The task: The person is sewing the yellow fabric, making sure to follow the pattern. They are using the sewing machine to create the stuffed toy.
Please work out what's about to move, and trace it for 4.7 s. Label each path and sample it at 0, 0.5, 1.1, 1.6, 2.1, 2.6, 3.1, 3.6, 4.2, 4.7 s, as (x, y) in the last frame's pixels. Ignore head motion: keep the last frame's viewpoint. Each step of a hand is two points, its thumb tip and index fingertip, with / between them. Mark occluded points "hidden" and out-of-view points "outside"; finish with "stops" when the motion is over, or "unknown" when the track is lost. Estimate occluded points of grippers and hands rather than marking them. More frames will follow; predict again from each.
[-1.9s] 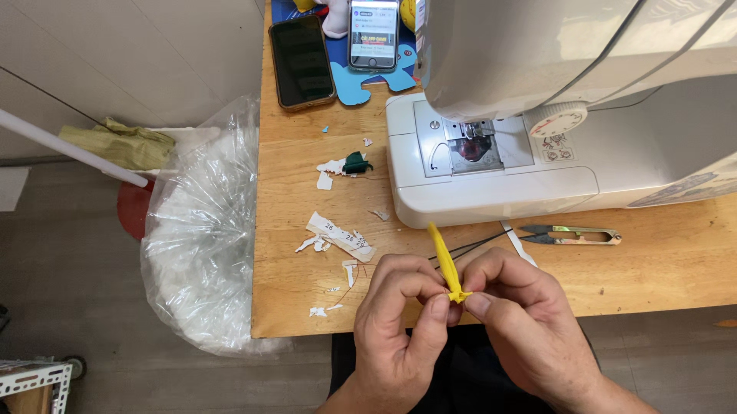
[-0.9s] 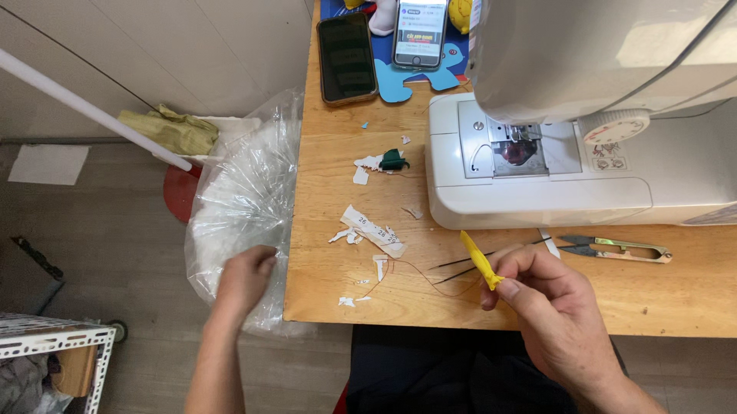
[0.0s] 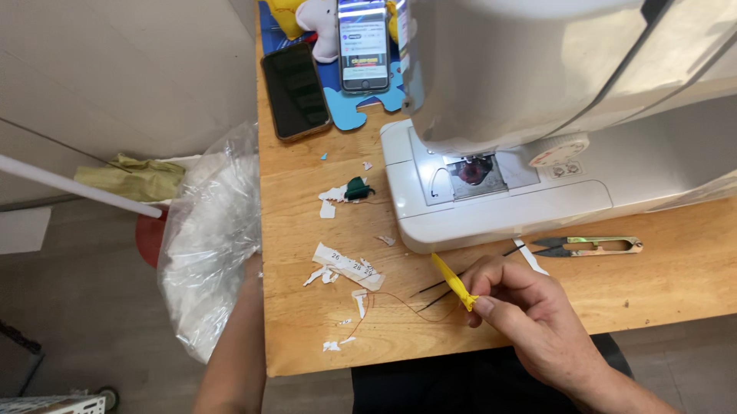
yellow fabric tube: (453, 282) (463, 289) (462, 303) (465, 299) (459, 311) (446, 318) (448, 318) (456, 296) (487, 286) (498, 268)
clear plastic bag of stuffing: (212, 244) (210, 251) (210, 251) (210, 251) (210, 251) (210, 251) (210, 251) (215, 241) (211, 245) (210, 262)
white paper pattern scraps: (347, 267) (347, 267) (312, 257) (335, 376) stops
dark green fabric scrap: (358, 189) (358, 189) (325, 236) (347, 222) stops
left hand: (249, 302)/(262, 300) (226, 299)/(243, 291) (306, 267)/(301, 271) (294, 297)/(291, 263) (378, 284)/(383, 295) (319, 249)/(320, 209) (245, 273)/(254, 269) (302, 256)/(298, 248) (330, 235)/(325, 240) (297, 254)/(297, 269)
right hand: (475, 302)/(476, 310) (487, 311)/(490, 317) (486, 326)/(488, 330) (489, 321)/(491, 327) (484, 331)/(492, 338) (470, 339)/(476, 341) (472, 340)/(480, 344) (478, 310)/(484, 319) (512, 301)/(516, 308) (525, 282)/(527, 290)

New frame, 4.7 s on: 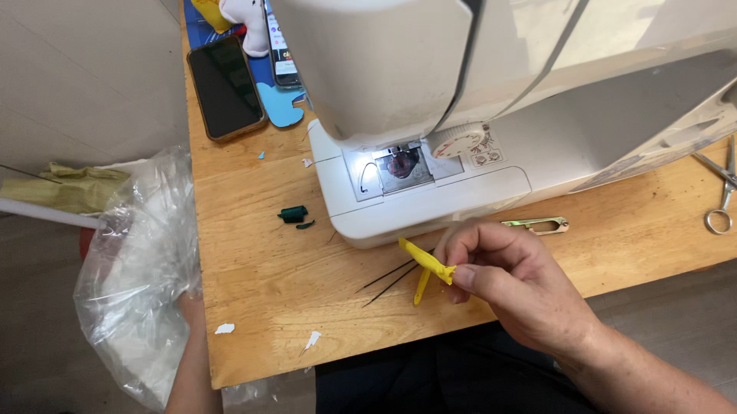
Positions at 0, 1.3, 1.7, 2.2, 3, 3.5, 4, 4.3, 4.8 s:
yellow fabric tube: (426, 260) (371, 269) (403, 259) (408, 267) (422, 269) (399, 258) (397, 281) (393, 273) (405, 280)
tuft of white stuffing: hidden (321, 303) (355, 282) (360, 285) (395, 297) (381, 281) (363, 315) (342, 323) (408, 345)
clear plastic bag of stuffing: (140, 276) (120, 299) stops
left hand: (243, 258)/(245, 273) (287, 346)/(305, 324) (181, 303)/(193, 285) (197, 305)/(204, 290) (92, 302)/(73, 311) (205, 311)/(217, 293) (370, 333)/(337, 259) (340, 330)/(329, 312) (414, 340)/(393, 340)
right hand: (451, 272)/(454, 279) (397, 303)/(402, 302) (445, 288)/(440, 283) (446, 292)/(448, 290) (463, 291)/(461, 287) (434, 282)/(435, 279) (431, 311)/(429, 310) (420, 315)/(419, 315) (418, 324)/(423, 319)

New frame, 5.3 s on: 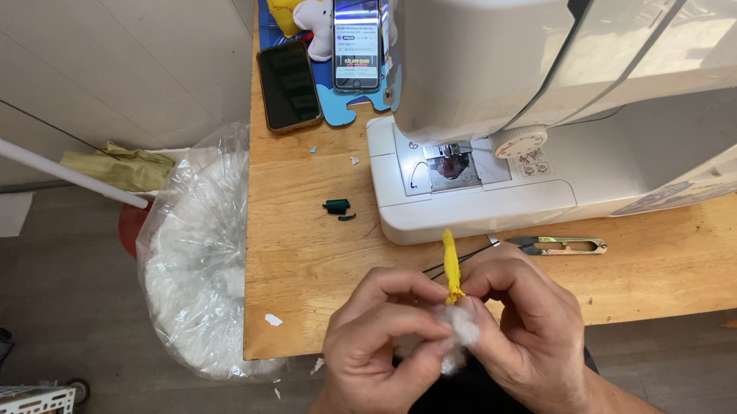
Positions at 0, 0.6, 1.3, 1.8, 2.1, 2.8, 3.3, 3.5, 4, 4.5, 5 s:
yellow fabric tube: (451, 267) (434, 269) (456, 248) (441, 253) (438, 257) (435, 258) (369, 254) (381, 253) (378, 252) (370, 250) (391, 253)
long black tweezers: (468, 255) (468, 255) (468, 255) (468, 255) (468, 255) (468, 255) (468, 255) (468, 255) (457, 264) (451, 259) (448, 270)
flat white plastic threader: (494, 240) (494, 240) (494, 240) (494, 240) (494, 240) (494, 240) (494, 240) (494, 240) (488, 246) (516, 258) (516, 258)
tuft of white stuffing: (454, 331) (437, 327) (438, 317) (428, 314) (435, 320) (430, 322) (382, 327) (395, 324) (394, 317) (387, 311) (411, 322)
left hand: (450, 335)/(446, 326) (443, 311)/(425, 281) (449, 305)/(437, 305) (433, 286)/(419, 254) (431, 291)/(409, 253) (444, 315)/(383, 229) (368, 292)/(297, 223) (381, 291)/(319, 223) (381, 291)/(325, 228) (372, 288)/(314, 227) (394, 293)/(335, 229)
right hand: (463, 301)/(469, 301) (459, 305)/(460, 307) (455, 297)/(458, 300) (447, 295)/(454, 299) (454, 300)/(460, 303) (448, 305)/(463, 306) (519, 265)/(519, 271) (498, 277)/(512, 264) (533, 282)/(525, 256) (495, 273)/(493, 263) (558, 316)/(538, 289)

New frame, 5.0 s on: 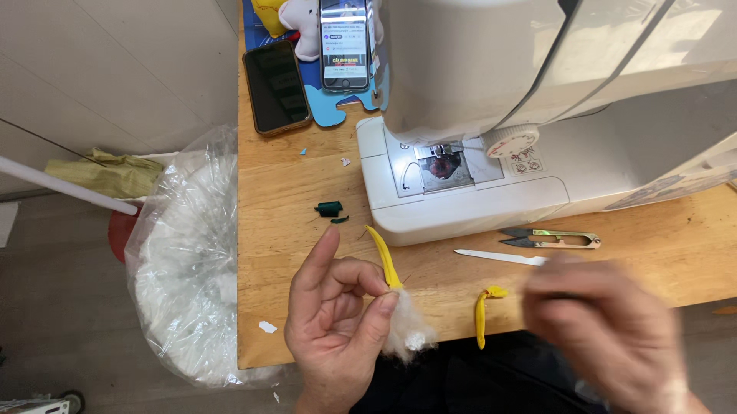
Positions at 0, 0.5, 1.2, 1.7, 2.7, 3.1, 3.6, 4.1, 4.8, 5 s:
yellow fabric tube: (386, 256) (399, 264) (390, 277) (400, 299) (374, 283) (398, 318) (365, 298) (367, 297) (370, 301) (376, 300)
long black tweezers: (443, 283) (437, 316) (435, 322) (433, 312) (430, 290) (441, 297) (455, 306) (434, 297) (448, 284) (434, 287)
tuft of white stuffing: (408, 327) (419, 339) (422, 326) (436, 332) (440, 333) (454, 342) (430, 341) (433, 344) (433, 345) (441, 351)
left hand: (389, 297)/(328, 234) (409, 312)/(348, 238) (419, 300)/(419, 281) (438, 299)/(424, 293) (413, 289)/(406, 280) (433, 304)/(423, 289) (408, 295)/(401, 283) (410, 297)/(407, 283) (410, 298)/(409, 286) (417, 301)/(416, 287)
right hand: (555, 316)/(535, 289) (453, 330)/(415, 287) (453, 323)/(431, 296) (453, 316)/(446, 302) (452, 305)/(447, 291) (469, 315)/(446, 301) (485, 318)/(482, 308) (467, 311)/(459, 313) (503, 299)/(496, 318) (481, 315)/(475, 317)

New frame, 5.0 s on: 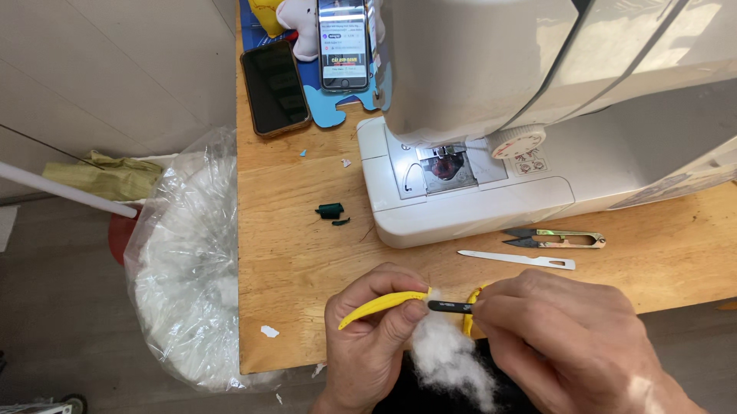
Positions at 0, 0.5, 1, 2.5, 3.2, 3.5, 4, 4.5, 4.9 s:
yellow fabric tube: (380, 304) (389, 308) (373, 302) (375, 309) (383, 319) (380, 332) (394, 328) (390, 318) (385, 316)
long black tweezers: (453, 307) (456, 305) (555, 299) (544, 301) (545, 333) (542, 327) (549, 345) (549, 320) (681, 303)
tuft of white stuffing: (447, 354) (460, 355) (447, 340) (468, 340) (476, 346) (480, 345) (493, 356) (492, 349) (483, 335)
left hand: (422, 304)/(420, 289) (434, 310)/(431, 294) (415, 299)/(412, 286) (421, 302)/(419, 289) (429, 303)/(425, 297) (432, 310)/(412, 300) (442, 319)/(433, 306) (441, 312)/(435, 303) (436, 307)/(427, 295)
right hand: (488, 318)/(481, 321) (478, 323)/(471, 313) (545, 318)/(519, 307) (567, 319)/(557, 293) (573, 357)/(566, 341) (566, 344)/(551, 326) (588, 366)/(573, 355) (574, 339)/(564, 317) (686, 320)/(692, 229)

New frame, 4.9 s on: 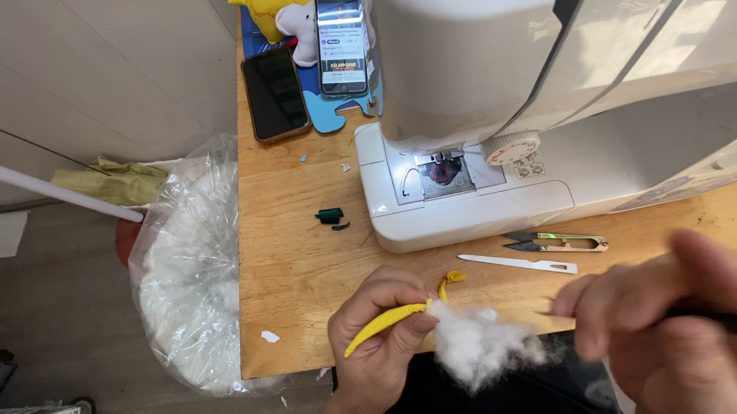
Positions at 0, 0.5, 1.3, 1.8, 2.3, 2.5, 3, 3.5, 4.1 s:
yellow fabric tube: (381, 323) (379, 318) (402, 317) (393, 322) (397, 331) (415, 334) (382, 300) (399, 299) (380, 279)
long black tweezers: (679, 310) (464, 324) (465, 312) (467, 311) (465, 319) (472, 319) (488, 320) (471, 305) (490, 316)
tuft of white stuffing: (479, 343) (461, 339) (475, 343) (471, 342) (475, 351) (483, 362) (461, 312) (469, 313) (451, 283)
left hand: (431, 315)/(424, 302) (426, 309)/(425, 298) (450, 316)/(445, 302) (441, 314)/(432, 303) (446, 321)/(443, 309) (466, 331)/(462, 313) (426, 297)/(418, 287) (442, 304)/(439, 294) (418, 281)/(413, 268)
right hand: (684, 328)/(690, 235) (500, 346)/(466, 300) (490, 333)/(472, 310) (504, 331)/(485, 302) (502, 346)/(484, 312) (492, 345)/(469, 316) (521, 337)/(512, 320) (509, 326)/(484, 306) (524, 340)/(515, 320)

